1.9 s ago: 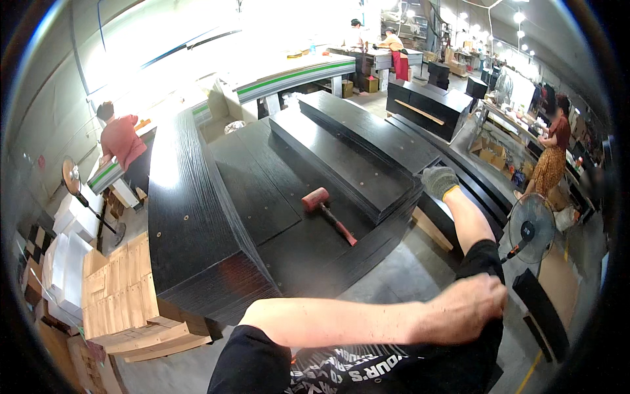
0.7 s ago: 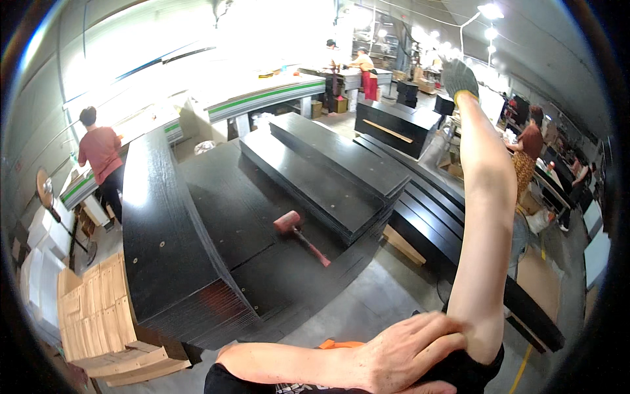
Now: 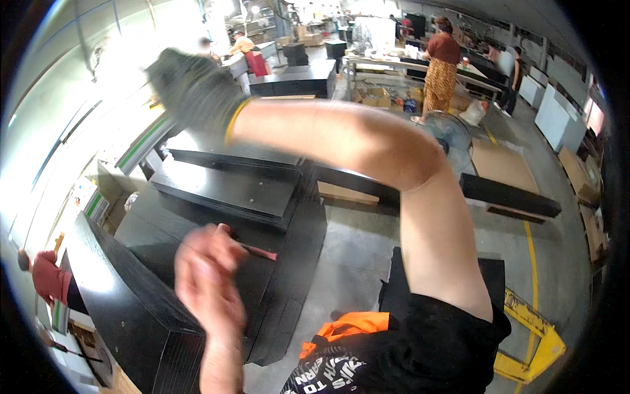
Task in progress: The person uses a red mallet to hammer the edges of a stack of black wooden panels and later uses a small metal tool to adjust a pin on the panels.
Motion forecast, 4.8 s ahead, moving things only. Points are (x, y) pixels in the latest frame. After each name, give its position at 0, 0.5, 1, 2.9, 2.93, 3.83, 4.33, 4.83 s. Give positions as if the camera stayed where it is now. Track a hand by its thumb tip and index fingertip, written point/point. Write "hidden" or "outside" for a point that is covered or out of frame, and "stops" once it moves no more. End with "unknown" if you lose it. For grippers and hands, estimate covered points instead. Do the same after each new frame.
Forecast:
black pedestal fan: (448, 146) (448, 146) (448, 146) (449, 197) (452, 195) (477, 168) (477, 144) (472, 122)
small flat metal tool: (144, 71) (23, 179) hidden (314, 60) (314, 61) (316, 73) (332, 69) (360, 62)
left hand: (206, 273)/(216, 246) (62, 227)/(55, 223) unknown
right hand: (160, 103)/(161, 88) (173, 313)/(173, 297) (342, 313)/(337, 311) (442, 192)/(444, 198) (442, 192)/(444, 198) (465, 172)/(468, 177) (465, 145)/(467, 150) (460, 119)/(463, 122)

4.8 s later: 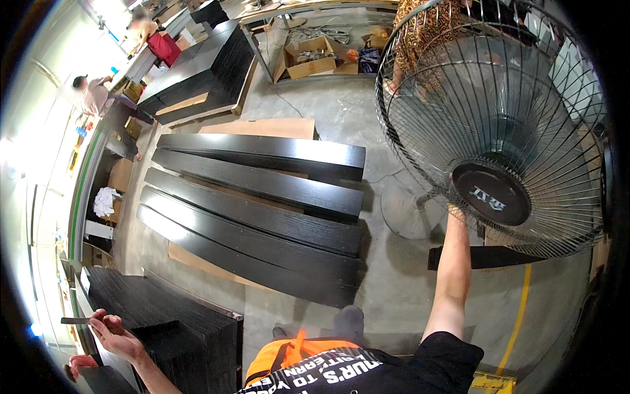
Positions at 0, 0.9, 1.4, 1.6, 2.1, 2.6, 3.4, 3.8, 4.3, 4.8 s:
black pedestal fan: (487, 163) (566, 58) hidden (384, 23) (270, 130) (262, 170) (255, 202) (256, 203) (254, 198) (273, 177)
small flat metal tool: (77, 320) (121, 291) (122, 310) (123, 333) (132, 370) (141, 372) (148, 363) (155, 365) (151, 363) (151, 371)
left hand: (92, 320)/(96, 311) (136, 289)/(147, 285) (134, 315)/(141, 311) (132, 335)/(139, 332) (141, 369)/(146, 365) (150, 372)/(156, 370) (158, 364)/(165, 362) (165, 367)/(171, 364) (160, 364)/(167, 362) (160, 373)/(166, 371)

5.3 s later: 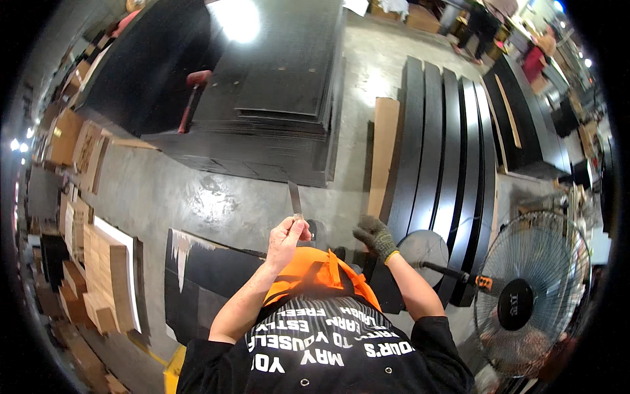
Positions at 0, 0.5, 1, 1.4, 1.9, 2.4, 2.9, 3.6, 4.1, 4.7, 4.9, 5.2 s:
small flat metal tool: (295, 200) (235, 185) (147, 173) (120, 137) (130, 117) (141, 140) (135, 133) (151, 142) hidden hidden hidden (61, 97)
left hand: (300, 225)/(306, 231) (239, 204)/(250, 208) (154, 187)/(162, 186) (119, 170)/(121, 167) (73, 116)/(78, 98) (88, 100)/(93, 91) (91, 90)/(96, 87) (90, 82)/(97, 78) stops
right hand: (355, 237)/(359, 225) (241, 193)/(241, 198) (144, 183)/(149, 185) (119, 147)/(119, 147) (128, 130)/(134, 120) (135, 151)/(140, 147) (130, 143)/(135, 138) (145, 147)/(152, 145) (104, 125)/(108, 118) (97, 118)/(100, 113) (94, 118)/(97, 113) (79, 116)/(81, 111)

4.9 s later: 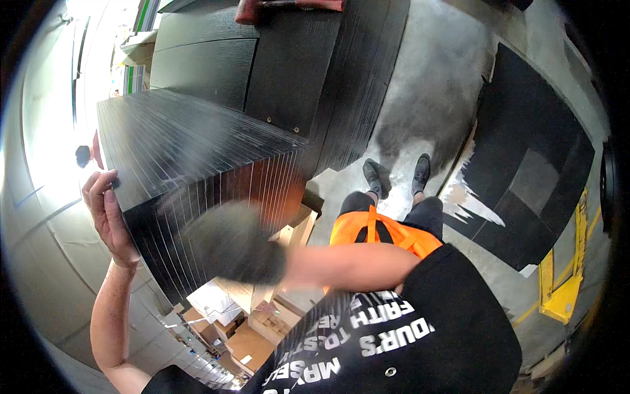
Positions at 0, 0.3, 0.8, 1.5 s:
small flat metal tool: hidden (78, 288) (243, 127) (98, 278)
left hand: (109, 190)/(114, 167) (107, 188)/(113, 165) (121, 186)/(118, 173) (123, 180)/(124, 183)
right hand: (208, 240)/(200, 227) (170, 269)/(159, 255) (214, 199)/(211, 188) (149, 262)/(133, 241)

